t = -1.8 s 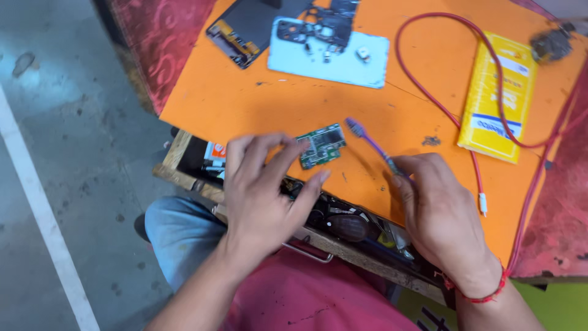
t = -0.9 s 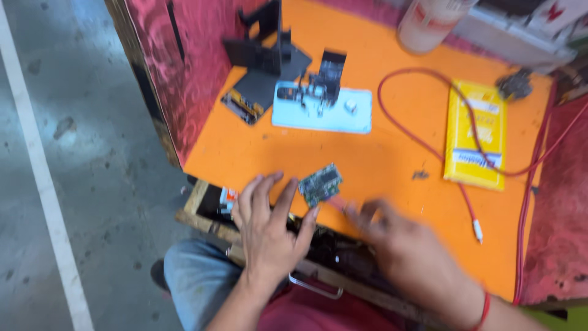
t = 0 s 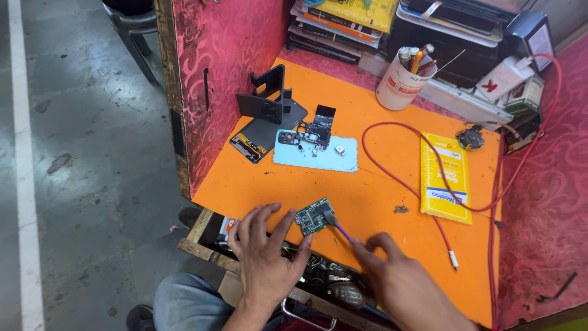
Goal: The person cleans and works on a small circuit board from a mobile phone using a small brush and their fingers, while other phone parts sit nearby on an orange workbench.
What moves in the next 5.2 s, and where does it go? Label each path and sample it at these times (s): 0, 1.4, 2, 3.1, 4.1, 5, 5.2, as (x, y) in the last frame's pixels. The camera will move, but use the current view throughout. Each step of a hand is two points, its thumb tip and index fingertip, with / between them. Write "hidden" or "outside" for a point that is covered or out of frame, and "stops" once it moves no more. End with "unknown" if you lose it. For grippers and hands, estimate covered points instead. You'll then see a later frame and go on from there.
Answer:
purple toothbrush: (350, 240) (338, 228) (326, 238) (343, 226) (332, 239) (300, 242) (271, 236)
left hand: (310, 242)/(293, 213) (307, 243)/(290, 215) (306, 241)/(286, 211) (308, 242)/(291, 216) (310, 243)/(294, 215) (307, 250)/(314, 239) (267, 249)/(262, 224)
right hand: (366, 272)/(349, 235) (359, 256)/(339, 222) (353, 271)/(327, 234) (372, 261)/(349, 220) (363, 268)/(335, 233) (316, 282)/(317, 230) (337, 237)/(335, 189)

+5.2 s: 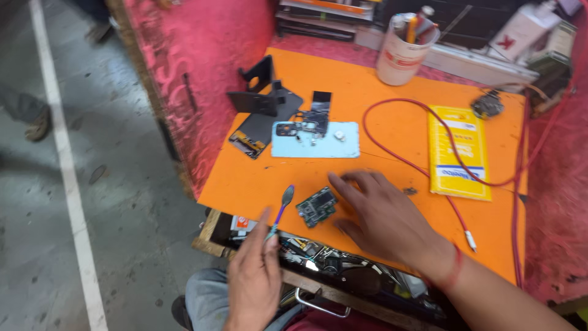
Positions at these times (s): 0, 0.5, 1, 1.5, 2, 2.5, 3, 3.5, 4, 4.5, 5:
small green circuit board: (317, 207) (310, 209) (316, 214) (315, 216) (318, 210) (316, 206) (313, 211) (312, 204) (309, 201) (304, 204) (305, 205)
purple toothbrush: (273, 231) (287, 231) (291, 227) (292, 230) (290, 225) (286, 211) (288, 220) (295, 221) (292, 215) (297, 224) (305, 227)
left hand: (270, 245)/(263, 219) (281, 240)/(278, 238) (287, 229)/(279, 233) (289, 233)/(278, 238) (281, 243)/(283, 226) (278, 239)/(282, 208) (279, 245)/(284, 217) (286, 248)/(291, 221) (275, 251)/(284, 211) (278, 263)/(294, 220) (283, 268)/(300, 222)
right hand: (340, 227)/(333, 177) (330, 217)/(322, 186) (338, 216)/(326, 193) (337, 214)/(326, 193) (334, 222)/(330, 188) (325, 222)/(333, 196) (340, 218)/(336, 206) (329, 219)/(335, 203) (331, 221)/(332, 203) (334, 214)/(329, 202) (337, 222)/(326, 203)

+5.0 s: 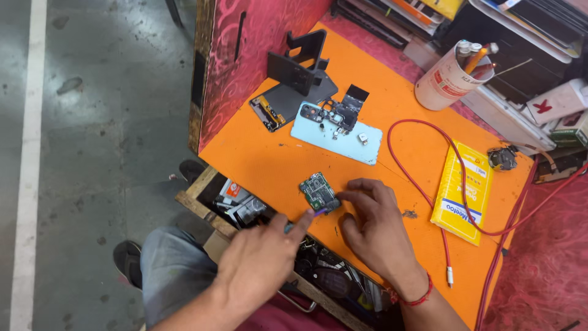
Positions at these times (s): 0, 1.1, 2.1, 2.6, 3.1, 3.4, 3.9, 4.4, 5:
small green circuit board: (319, 192) (320, 198) (325, 195) (317, 207) (321, 204) (321, 205) (321, 210) (319, 210) (311, 205)
purple toothbrush: (313, 214) (307, 210) (316, 215) (284, 209) (292, 199) (298, 218) (295, 216) (283, 203) (293, 220)
left hand: (280, 246)/(309, 207) (279, 240)/(301, 206) (286, 245)/(311, 209) (263, 228)/(287, 199) (270, 225)/(287, 193) (270, 243)/(296, 211) (266, 240)/(289, 212) (258, 229)/(277, 203) (260, 246)/(289, 214)
right hand: (347, 219)/(341, 197) (329, 221)/(342, 201) (339, 215)/(341, 193) (346, 220)/(342, 204) (331, 225)/(336, 200) (336, 224)/(336, 199) (341, 226)/(335, 198) (336, 224)/(330, 199) (334, 221)/(328, 195)

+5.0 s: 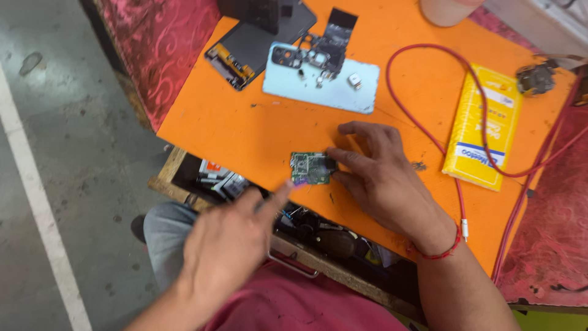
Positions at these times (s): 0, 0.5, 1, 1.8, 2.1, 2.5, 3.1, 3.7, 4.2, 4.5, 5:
small green circuit board: (312, 167) (313, 168) (311, 168) (313, 169) (313, 172) (316, 172) (304, 177) (319, 179) (316, 170) (324, 178) (323, 179)
purple toothbrush: (293, 186) (281, 168) (283, 176) (283, 180) (274, 172) (279, 175) (256, 211) (399, 172) (403, 181) (349, 184) (349, 183)
left hand: (260, 219)/(288, 180) (260, 199)/(273, 166) (256, 208)/(275, 174) (252, 213)/(274, 177) (248, 206)/(263, 167) (250, 211)/(266, 174) (262, 219)/(280, 211) (315, 196)/(302, 150) (314, 191)/(291, 158) (316, 199)/(304, 164) (316, 201)/(301, 165)
right hand: (341, 181)/(330, 153) (344, 183)/(330, 152) (341, 181)/(329, 154) (332, 189)/(322, 152) (334, 193)/(325, 157) (335, 193)/(328, 158) (320, 206)/(316, 178) (436, 199)/(405, 169) (418, 195)/(406, 175) (384, 200)/(365, 186) (378, 199)/(360, 185)

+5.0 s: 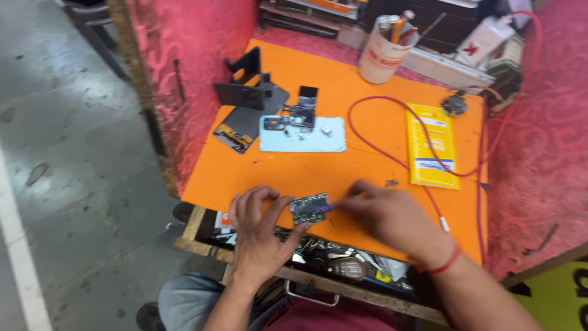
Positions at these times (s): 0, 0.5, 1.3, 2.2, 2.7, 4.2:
small green circuit board: (310, 209) (308, 205) (309, 203) (306, 200) (305, 206) (307, 191)
purple toothbrush: (331, 207) (334, 203) (334, 218) (325, 215) (315, 215) (314, 200)
left hand: (308, 228)/(290, 200) (312, 220)/(287, 201) (310, 224)/(288, 203) (308, 218)/(283, 200) (303, 225)/(283, 209) (306, 212)/(287, 192)
right hand: (355, 215)/(339, 207) (358, 236)/(340, 196) (366, 247)/(340, 211) (355, 240)/(326, 211) (351, 235)/(321, 214) (346, 232)/(314, 194)

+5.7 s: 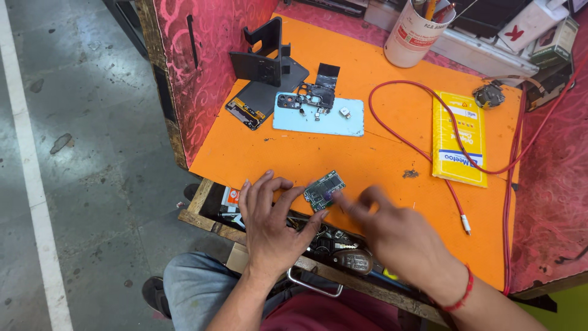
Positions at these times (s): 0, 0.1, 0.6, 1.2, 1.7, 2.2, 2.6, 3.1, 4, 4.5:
purple toothbrush: (334, 197) (335, 192) (344, 185) (340, 206) (357, 192) (324, 207) (347, 187) (341, 186) (341, 188) (350, 196)
right hand: (368, 227)/(331, 190) (372, 224)/(336, 187) (377, 219)/(347, 175) (365, 250)/(340, 201) (384, 230)/(359, 183) (359, 239)/(330, 205) (373, 223)/(353, 187) (366, 217)/(347, 186) (370, 221)/(347, 187) (377, 228)/(356, 194)

